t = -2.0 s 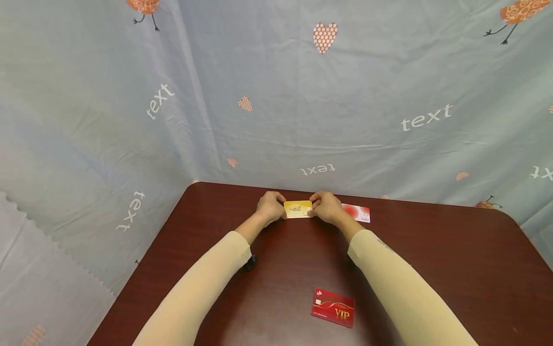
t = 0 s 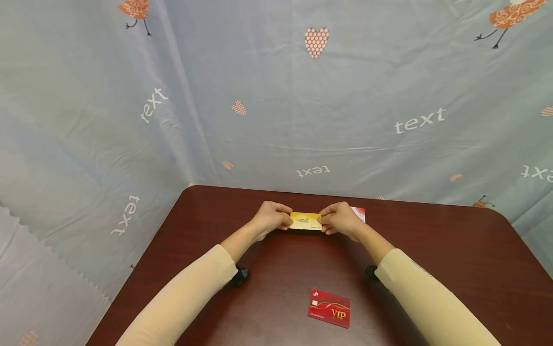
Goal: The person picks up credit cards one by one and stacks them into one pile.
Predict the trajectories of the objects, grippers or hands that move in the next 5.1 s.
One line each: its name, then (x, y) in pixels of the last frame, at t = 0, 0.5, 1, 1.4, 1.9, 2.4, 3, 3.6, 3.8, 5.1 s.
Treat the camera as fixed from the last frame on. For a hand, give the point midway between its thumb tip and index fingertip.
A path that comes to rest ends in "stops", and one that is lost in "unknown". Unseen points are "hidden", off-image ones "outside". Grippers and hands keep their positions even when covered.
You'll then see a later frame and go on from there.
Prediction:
yellow card: (306, 221) (309, 225) (311, 233) (314, 239) (320, 246) (324, 254) (329, 258) (333, 266) (334, 266) (337, 288)
left hand: (282, 215) (284, 218) (286, 225) (289, 230) (294, 237) (297, 245) (302, 250) (307, 257) (308, 257) (311, 277)
right hand: (306, 217) (309, 221) (312, 228) (315, 232) (320, 240) (323, 248) (329, 252) (333, 260) (334, 260) (337, 282)

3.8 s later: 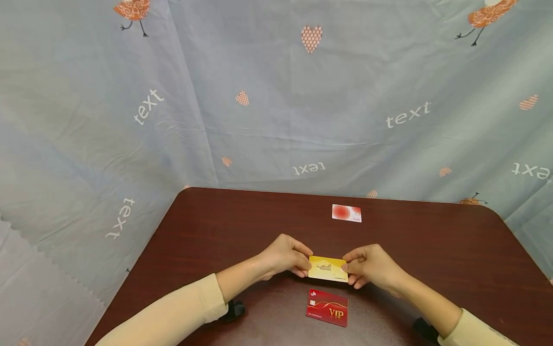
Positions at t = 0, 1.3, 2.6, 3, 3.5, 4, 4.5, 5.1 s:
yellow card: (328, 269) (331, 292) (327, 305) stops
left hand: (302, 260) (305, 280) (301, 292) (302, 294) (303, 286) (305, 267) (308, 250) (308, 227)
right hand: (328, 263) (331, 286) (328, 299) (329, 299) (330, 296) (336, 279) (344, 257) (351, 236)

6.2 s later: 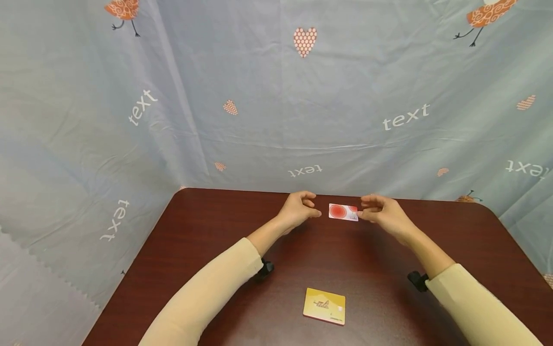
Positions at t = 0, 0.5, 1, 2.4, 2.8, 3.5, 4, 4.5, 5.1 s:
white card with red circles: (343, 212) (343, 212) (343, 212) (344, 211) (344, 211) (340, 214) (337, 218) (336, 221) (332, 229)
left hand: (307, 204) (310, 199) (314, 198) (320, 207) (320, 209) (315, 210) (313, 214) (310, 217) (306, 224)
right hand: (347, 205) (350, 200) (345, 203) (342, 212) (342, 211) (339, 210) (336, 213) (336, 216) (332, 225)

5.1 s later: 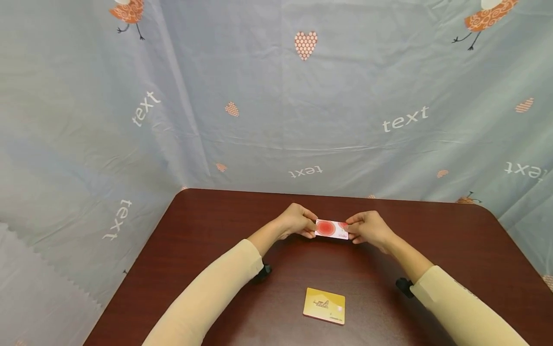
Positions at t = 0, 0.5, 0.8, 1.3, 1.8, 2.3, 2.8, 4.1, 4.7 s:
white card with red circles: (332, 229) (330, 235) (330, 239) (331, 248) (331, 259) (331, 266) (329, 276) (327, 301) (326, 305)
left hand: (306, 224) (304, 229) (304, 233) (304, 241) (304, 251) (304, 257) (302, 266) (300, 289) (299, 294)
right hand: (332, 225) (332, 231) (332, 236) (332, 244) (332, 254) (332, 261) (330, 272) (329, 297) (327, 300)

